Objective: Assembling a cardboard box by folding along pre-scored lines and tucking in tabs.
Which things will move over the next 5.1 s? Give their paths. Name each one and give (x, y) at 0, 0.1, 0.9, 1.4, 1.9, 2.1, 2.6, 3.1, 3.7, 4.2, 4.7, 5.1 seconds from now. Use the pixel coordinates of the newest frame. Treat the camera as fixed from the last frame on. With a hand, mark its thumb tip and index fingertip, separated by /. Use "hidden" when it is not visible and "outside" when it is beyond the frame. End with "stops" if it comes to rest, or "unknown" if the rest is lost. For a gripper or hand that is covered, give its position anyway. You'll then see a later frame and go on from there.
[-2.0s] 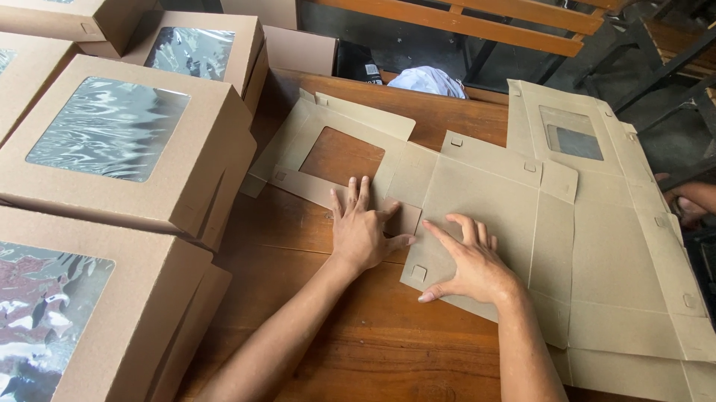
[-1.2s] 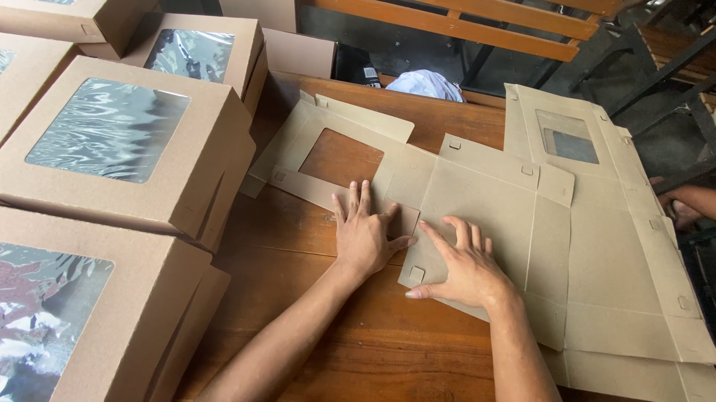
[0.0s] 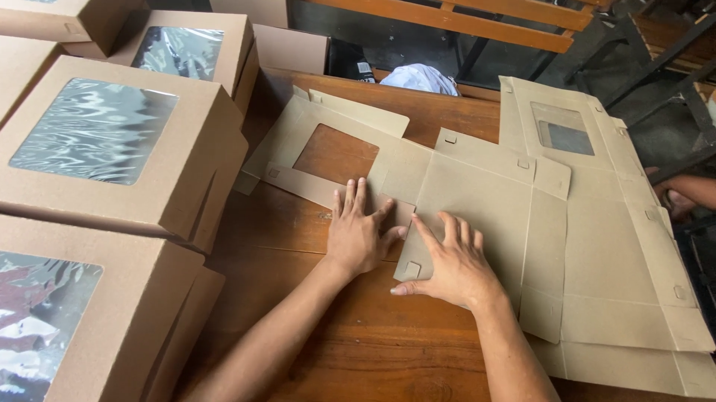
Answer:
brown cardboard box blank with window: (424, 184) (425, 185) (421, 192) (420, 188) (421, 185) (422, 187) (419, 187) (422, 194) (432, 199) (439, 196) (420, 196) (414, 188)
left hand: (409, 232)/(393, 204) (404, 231)/(393, 204) (393, 226)/(389, 202) (389, 224)/(386, 199) (384, 212)/(392, 186) (389, 208)/(388, 192) (365, 239)/(353, 238) (376, 221)/(355, 215) (404, 237)/(398, 201) (412, 244)/(389, 249) (393, 229)/(384, 269) (379, 215)/(375, 245)
right hand: (392, 294)/(416, 219) (392, 284)/(407, 220) (415, 291)/(407, 243) (440, 267)/(431, 237) (455, 252)/(454, 252) (433, 280)/(446, 259) (396, 249)/(387, 239) (393, 265)/(393, 240) (403, 246)/(415, 205) (421, 227)/(422, 209) (401, 245)/(402, 219) (374, 277)/(401, 213)

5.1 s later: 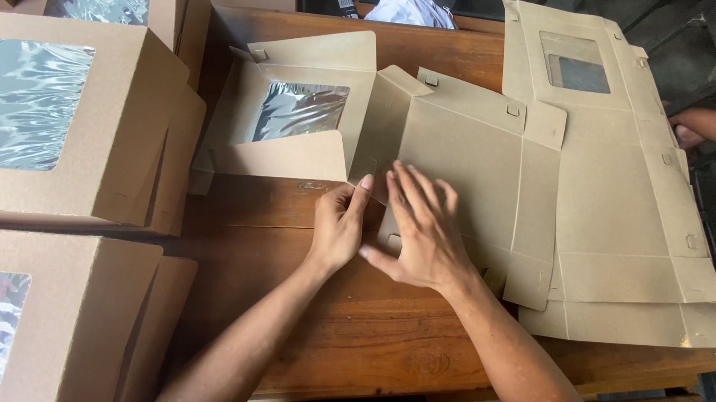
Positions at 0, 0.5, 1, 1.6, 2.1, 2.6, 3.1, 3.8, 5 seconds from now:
brown cardboard box blank with window: (402, 146) (402, 155) (410, 164) (406, 162) (406, 200) (395, 182) stops
left hand: (363, 180)/(361, 214) (375, 182)/(377, 215) (385, 203)/(374, 224) (375, 197)/(362, 204) (360, 214)/(336, 202) (325, 179)/(319, 163) (330, 170)/(330, 155) (304, 156)/(324, 157) (310, 163)/(326, 158)
right hand: (360, 252)/(387, 178) (404, 264)/(405, 204) (403, 248)/(406, 236) (372, 267)/(371, 239) (373, 240)/(362, 210) (345, 200)/(336, 173) (344, 213)/(336, 196) (334, 220)/(341, 198) (329, 225)/(339, 189)

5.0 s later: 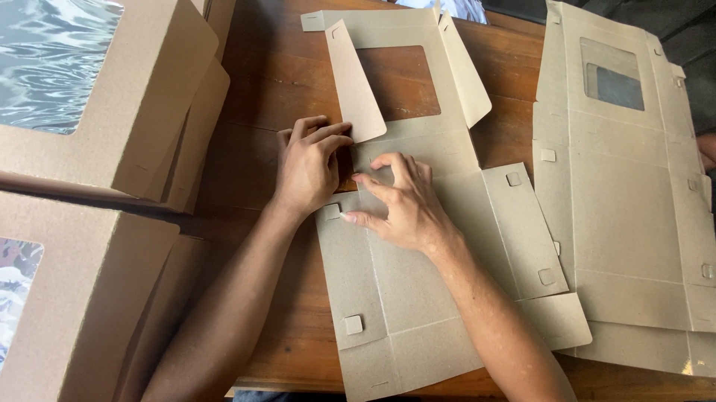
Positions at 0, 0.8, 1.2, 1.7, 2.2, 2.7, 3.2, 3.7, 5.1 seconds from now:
left hand: (332, 152)/(349, 148) (326, 152)/(349, 148) (327, 151)/(350, 147) (326, 152)/(349, 147) (325, 147)/(350, 147) (325, 147)/(350, 146) (318, 146)/(346, 127) (319, 142)/(345, 135) (329, 154)/(351, 141)
right hand: (348, 218)/(360, 182) (346, 215)/(358, 173) (346, 213)/(358, 172) (341, 212)/(357, 168) (339, 212)/(357, 163) (336, 208)/(356, 157) (340, 204)/(357, 158) (336, 196)/(356, 149) (337, 224)/(355, 173)

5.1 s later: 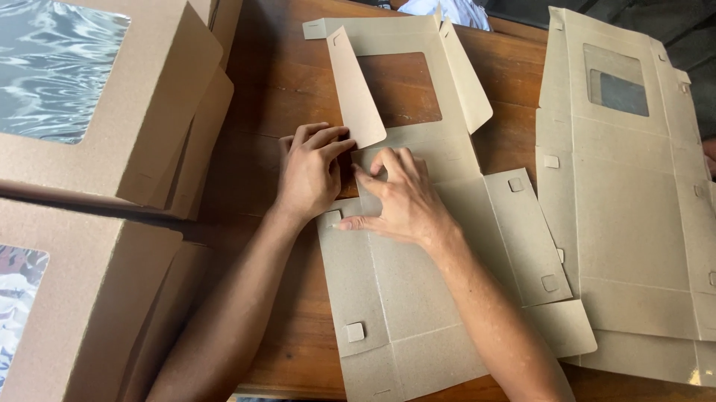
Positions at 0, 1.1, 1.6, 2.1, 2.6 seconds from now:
right hand: (339, 230)/(358, 179) (348, 226)/(360, 191) (351, 222)/(362, 196) (353, 224)/(361, 200) (350, 228)/(365, 204)

